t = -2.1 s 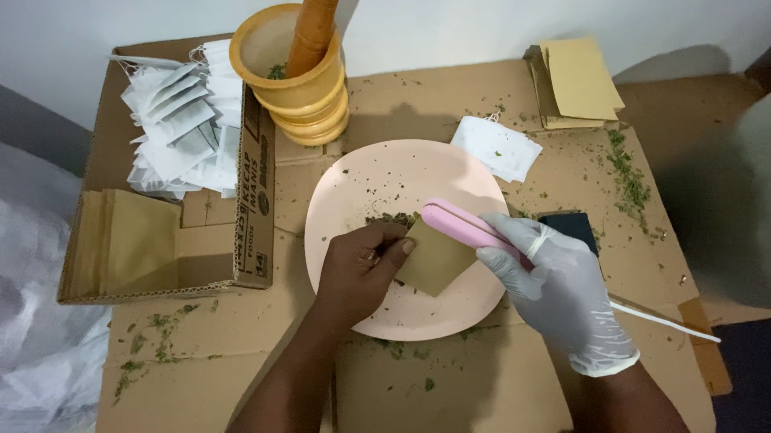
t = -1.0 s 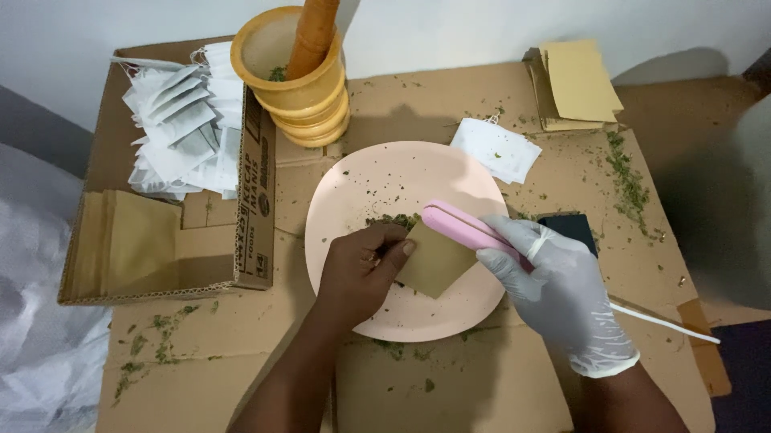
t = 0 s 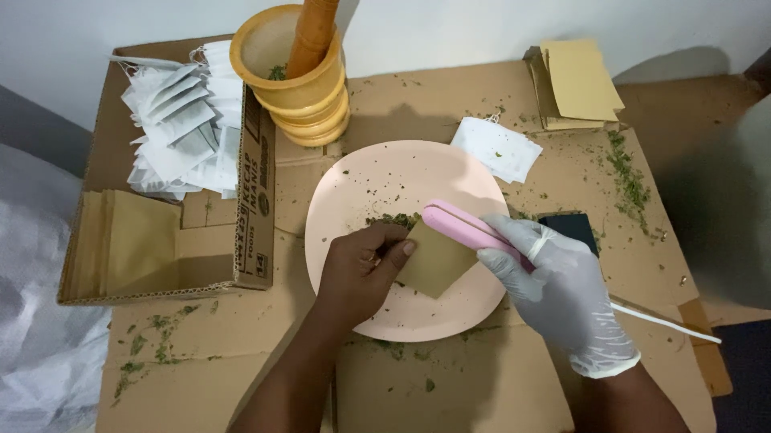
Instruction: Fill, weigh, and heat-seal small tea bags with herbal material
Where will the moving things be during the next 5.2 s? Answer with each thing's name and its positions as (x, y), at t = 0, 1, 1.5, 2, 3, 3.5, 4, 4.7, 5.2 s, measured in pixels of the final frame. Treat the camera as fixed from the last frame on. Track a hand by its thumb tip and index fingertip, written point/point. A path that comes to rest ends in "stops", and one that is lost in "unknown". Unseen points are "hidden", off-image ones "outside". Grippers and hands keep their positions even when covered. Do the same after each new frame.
left hand: (408, 246)/(413, 239) (397, 258)/(399, 261) unknown

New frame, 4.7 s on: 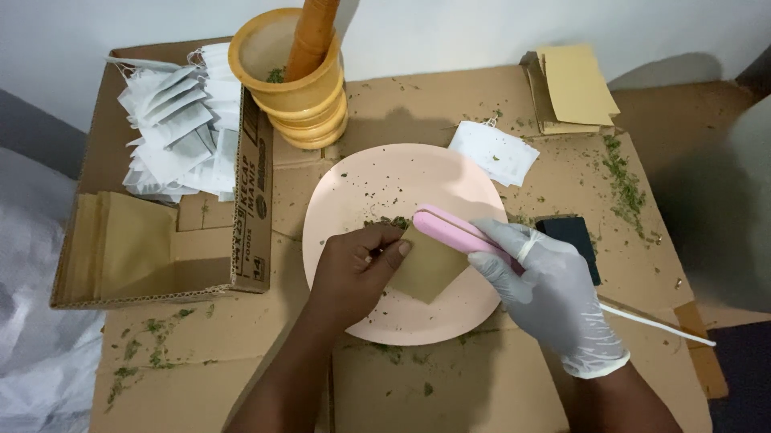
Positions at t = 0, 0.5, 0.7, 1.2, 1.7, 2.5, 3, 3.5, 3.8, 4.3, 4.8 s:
brown paper pouch: (429, 261) (429, 261) (429, 261) (432, 251) (421, 248) (426, 244) (425, 244) (407, 280) (401, 270) (104, 204) (102, 224)
pink heat sealer: (470, 238) (470, 238) (470, 238) (539, 198) (607, 198) (580, 201) stops
left hand: (405, 244)/(412, 244) (404, 243)/(412, 245) (405, 244)/(411, 244) (399, 240)/(408, 236) (389, 235)/(396, 234) (390, 234)/(394, 228) (382, 231)/(392, 224) (414, 238)/(423, 214) (381, 229)/(412, 216) (5, 258)/(2, 249) (58, 272)/(49, 287)
right hand: (477, 253)/(476, 225) (477, 252)/(475, 226) (477, 255)/(479, 223) (542, 215)/(539, 178) (597, 209)/(617, 209) (489, 231)/(470, 216) (428, 260)/(428, 238) (428, 279)/(419, 257) (426, 276)/(422, 243) (451, 263)/(443, 236) (364, 255)/(357, 221)

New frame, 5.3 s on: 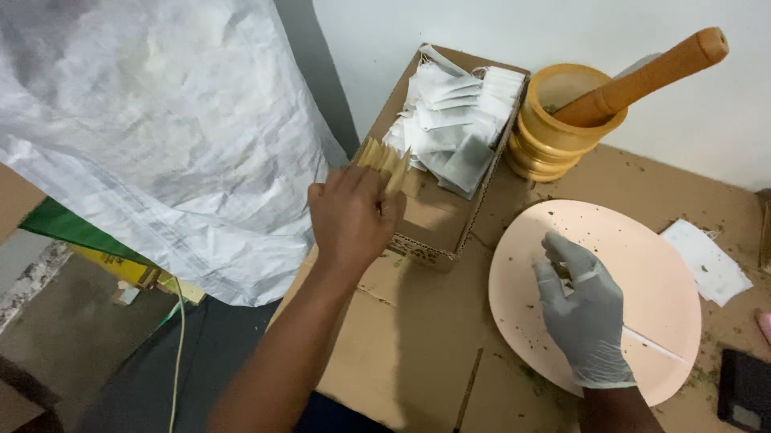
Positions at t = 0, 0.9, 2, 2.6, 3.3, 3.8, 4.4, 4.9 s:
brown paper pouch: (394, 170) (392, 190) stops
left hand: (384, 195)/(377, 200) (446, 206)/(446, 188) (410, 185)/(401, 172) (400, 188)/(402, 179) (426, 181)/(423, 155) (416, 59)/(427, 32) (451, 101)/(441, 82) (438, 67)/(441, 74)
right hand: (540, 262)/(548, 237) (556, 272)/(560, 244) (559, 272)/(563, 244) (559, 272)/(565, 244) (560, 272)/(566, 245) (551, 278)/(558, 246) stops

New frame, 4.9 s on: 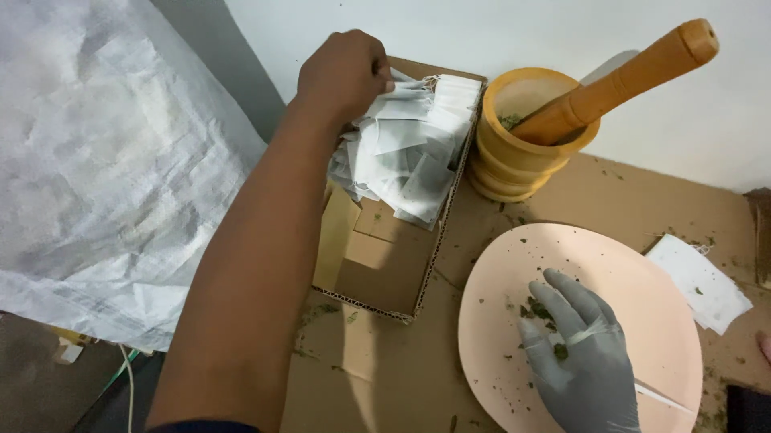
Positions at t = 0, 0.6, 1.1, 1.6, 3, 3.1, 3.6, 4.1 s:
pink heat sealer: (765, 346) (765, 346) (765, 346) (765, 346) outside outside outside outside
white tea bag: (398, 87) (410, 56) (548, 329) (593, 284) (551, 278) (551, 282) (602, 335) (615, 366)
left hand: (378, 80)/(382, 88) (416, 24)/(421, 32) (621, 323)/(639, 310) (588, 308)/(563, 295) (532, 292)/(537, 278) (538, 295)/(540, 277) (584, 346)/(566, 315) (591, 368)/(592, 336)
right hand: (529, 324)/(536, 286) (534, 324)/(544, 282) (553, 331)/(569, 276) (587, 309)/(586, 293) outside outside (655, 371)/(681, 320) (637, 369)/(672, 324)

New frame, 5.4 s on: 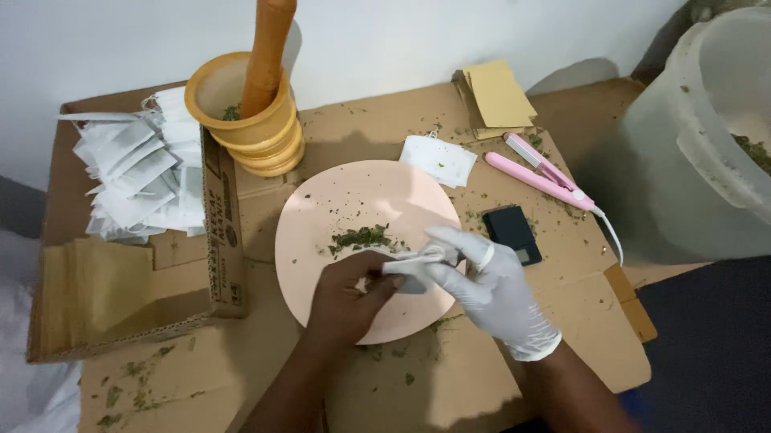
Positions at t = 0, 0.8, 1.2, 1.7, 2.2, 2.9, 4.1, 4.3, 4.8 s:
white tea bag: (412, 269) (381, 255) (383, 256) (386, 257) (388, 258) (391, 260) (405, 267) (406, 266) (499, 225)
left hand: (400, 275)/(400, 258) (392, 272)/(376, 247) (400, 280)/(379, 248) (398, 278)/(381, 250) (394, 278)/(382, 253) (391, 274)/(386, 257) (398, 278)/(401, 265) (402, 281)/(395, 285) (399, 277)/(400, 268)
right hand: (423, 265)/(425, 229) (550, 259)/(536, 249) (552, 261)/(531, 252) (564, 252)/(557, 233) (562, 251)/(558, 234) (562, 252)/(560, 233) (435, 277)/(439, 233) (431, 269)/(434, 230) (514, 214)/(508, 164)

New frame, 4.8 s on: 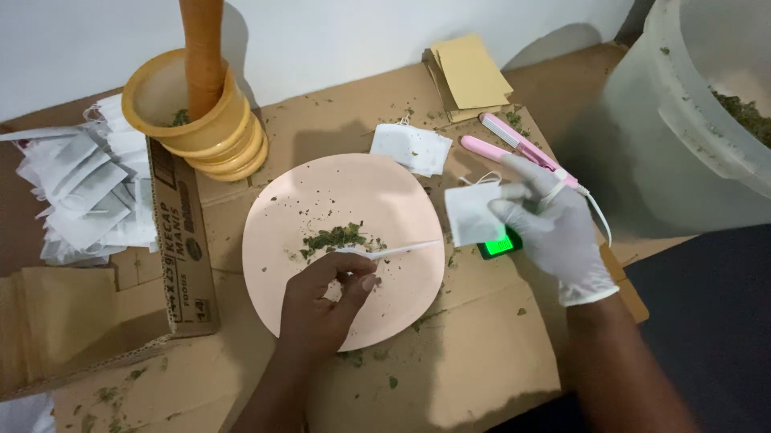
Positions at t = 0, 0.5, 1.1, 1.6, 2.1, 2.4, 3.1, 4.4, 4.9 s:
white tea bag: (475, 213) (488, 202) (490, 204) (490, 204) (490, 204) (490, 204) (490, 204) (391, 241) (346, 254)
left hand: (369, 277)/(371, 267) (370, 278)/(372, 271) (368, 278)/(370, 272) (345, 266)/(348, 259) (346, 269)/(350, 261) (348, 270)/(351, 261) (351, 272)/(352, 264) (358, 268)/(336, 223) (343, 259)/(325, 231)
right hand: (488, 201)/(479, 147) (507, 194)/(512, 156) (536, 176)/(539, 151) (551, 168)/(557, 147) (551, 167)/(558, 145) (551, 168)/(557, 146) (526, 178)/(530, 148) (417, 240)/(437, 191) (387, 249)/(391, 211)

